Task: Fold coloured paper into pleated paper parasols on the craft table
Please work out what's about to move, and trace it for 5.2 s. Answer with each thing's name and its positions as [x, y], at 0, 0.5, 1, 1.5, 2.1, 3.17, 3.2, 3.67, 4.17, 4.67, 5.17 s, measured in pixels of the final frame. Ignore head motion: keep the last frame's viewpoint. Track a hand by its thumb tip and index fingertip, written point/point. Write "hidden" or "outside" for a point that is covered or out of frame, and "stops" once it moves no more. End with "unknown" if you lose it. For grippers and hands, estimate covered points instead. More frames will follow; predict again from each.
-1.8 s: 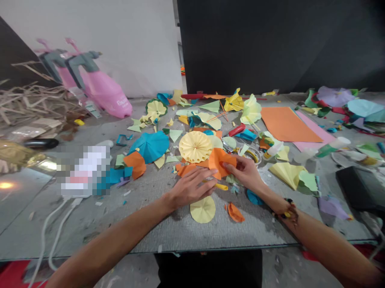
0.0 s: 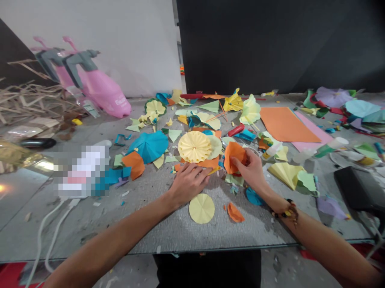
orange pleated paper circle: [235, 158] [227, 162] [220, 167] [233, 157] [247, 151] [234, 160] [234, 160] [225, 168] [221, 170] [219, 172] [218, 173]
pale green pleated paper circle: [215, 146] [215, 146] [215, 146] [215, 146] [215, 146] [220, 156] [220, 156] [218, 160] stops
yellow scalloped paper parasol: [194, 147] [194, 147] [194, 147] [194, 147] [191, 145] [183, 149] stops
yellow pencil: [212, 172] [218, 172] [214, 170] [212, 170] [206, 177] stops
left hand: [208, 176]/[211, 169] [211, 180]/[216, 174] [207, 177]/[212, 172] [207, 174]/[207, 170] [204, 171]/[200, 160] [216, 174]/[220, 174] [216, 174]/[221, 175] [219, 171]/[206, 147] [215, 167]/[208, 175] [213, 166]/[211, 165] [212, 166]/[210, 168]
right hand: [232, 157]/[235, 157] [228, 163]/[229, 159] [223, 165]/[220, 164] [235, 156]/[235, 155] [245, 148]/[247, 147] [230, 156]/[229, 156] [230, 156]/[229, 156] [224, 165]/[231, 152] [223, 165]/[225, 165] [222, 167]/[224, 166] [223, 165]/[227, 173]

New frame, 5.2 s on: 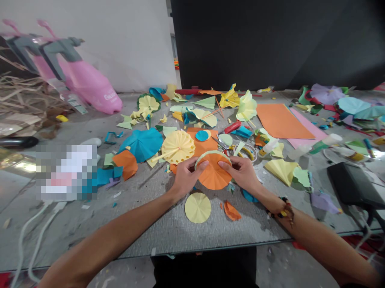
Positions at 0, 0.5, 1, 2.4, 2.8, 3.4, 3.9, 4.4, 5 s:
orange pleated paper circle: [214, 171] [215, 171] [214, 170] [216, 179] [218, 191] [218, 202] [217, 199] [210, 196] [205, 185]
pale green pleated paper circle: [212, 156] [213, 156] [213, 156] [216, 161] [214, 176] [217, 214] [221, 215] [215, 204] [215, 198]
small yellow paper circle: [198, 207] [198, 207] [198, 207] [198, 207] [198, 207] [182, 194] stops
crumpled orange paper scrap: [231, 210] [231, 210] [231, 210] [231, 210] [231, 210] [231, 210] [253, 220] hidden hidden
left hand: [208, 164]/[206, 167] [209, 163]/[207, 157] [209, 163]/[200, 147] [213, 173]/[216, 165] [212, 195]/[210, 168] [185, 195]/[192, 179] [216, 228]/[221, 209] [212, 222]/[215, 209] [191, 169]/[196, 169]
right hand: [219, 163]/[223, 171] [221, 163]/[224, 170] [222, 161]/[225, 170] [222, 162]/[219, 157] [222, 178]/[225, 173] [220, 184]/[217, 182] [241, 207]/[237, 199] [264, 166]/[257, 162] [249, 138]/[244, 136]

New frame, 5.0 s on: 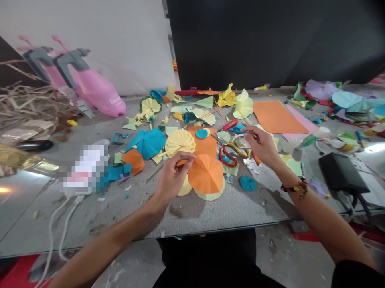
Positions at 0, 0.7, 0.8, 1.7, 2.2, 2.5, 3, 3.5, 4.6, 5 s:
orange pleated paper circle: [206, 174] [212, 182] stops
white tape roll: [244, 143] [234, 153] [235, 155] [241, 159] [235, 161] [235, 162] [234, 158] [241, 152] [229, 156] [228, 155]
left hand: [193, 163]/[197, 163] [210, 184]/[214, 178] [208, 177]/[211, 171] [226, 159]/[225, 155] [224, 160]/[222, 160] [224, 162]/[222, 162] [223, 161]/[225, 160] [214, 149]/[213, 149] [203, 170]/[204, 170] [204, 171]/[204, 171]
right hand: [244, 134]/[241, 132] [229, 148]/[221, 146] [230, 151]/[220, 150] [236, 156]/[226, 155] [227, 160]/[225, 160] [225, 162]/[225, 162] [226, 157]/[226, 161] [237, 149]/[228, 145] [232, 156]/[221, 147] [229, 159]/[220, 145]

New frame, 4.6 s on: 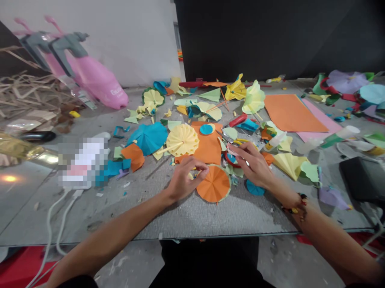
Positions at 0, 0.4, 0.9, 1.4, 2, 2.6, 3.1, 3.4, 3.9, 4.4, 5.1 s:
white tape roll: [236, 156] [235, 154] [238, 152] [240, 151] stops
left hand: [205, 170]/[206, 170] [206, 171]/[207, 171] [206, 170]/[207, 169] [206, 170]/[202, 149] [205, 171]/[201, 149] [205, 172]/[206, 153] [212, 181]/[217, 177] [212, 181]/[218, 176] [212, 182]/[221, 177] [210, 178]/[218, 172] [210, 175]/[207, 169]
right hand: [238, 156]/[226, 145] [234, 159]/[226, 143] [237, 155]/[236, 135] [236, 153]/[236, 139] [238, 153]/[234, 144] [236, 152]/[232, 149] [224, 178]/[219, 178] [225, 176]/[222, 178] [224, 175]/[221, 173] [225, 174]/[226, 175] [222, 171]/[223, 163]

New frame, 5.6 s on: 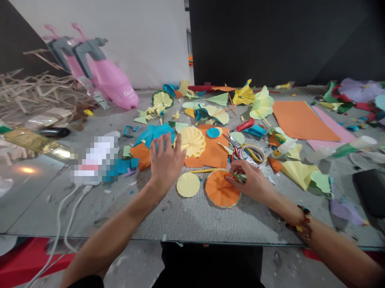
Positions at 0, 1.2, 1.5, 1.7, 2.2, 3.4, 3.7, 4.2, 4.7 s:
pale green pleated paper circle: [225, 194] [228, 195] [228, 195] [228, 195] [228, 195] [228, 195] [221, 183] [223, 202] [223, 202]
yellow scalloped paper parasol: [191, 142] [217, 145] [224, 149] [225, 151] [220, 149] [200, 149] stops
left hand: [186, 149]/[186, 140] [193, 160]/[198, 153] [201, 163]/[207, 156] [202, 163]/[207, 156] [200, 159]/[204, 153] [202, 162]/[199, 163] [218, 182]/[215, 169] [218, 177]/[216, 176] [219, 176]/[221, 175]
right hand: [229, 176]/[231, 168] [234, 172]/[241, 161] unknown

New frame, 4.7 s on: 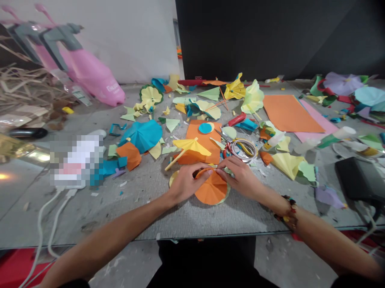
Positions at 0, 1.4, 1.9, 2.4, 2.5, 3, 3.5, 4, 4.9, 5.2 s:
orange pleated paper circle: [211, 186] [212, 187] [212, 186] [211, 184] [211, 183] [210, 183] [208, 179] stops
left hand: [212, 171]/[214, 170] [214, 173]/[215, 173] [212, 172]/[212, 172] [212, 171]/[213, 170] [213, 171]/[213, 170] [209, 169]/[210, 163] [205, 167]/[209, 162] [204, 169]/[206, 160] [213, 179]/[216, 175] [210, 180]/[215, 178]
right hand: [218, 170]/[218, 172] [217, 171]/[218, 172] [216, 173]/[217, 172] [215, 171]/[214, 170] [216, 170]/[216, 171] [229, 160]/[226, 153] [230, 154]/[228, 147] [241, 149]/[236, 142] [224, 175]/[219, 179] [225, 176]/[220, 179]

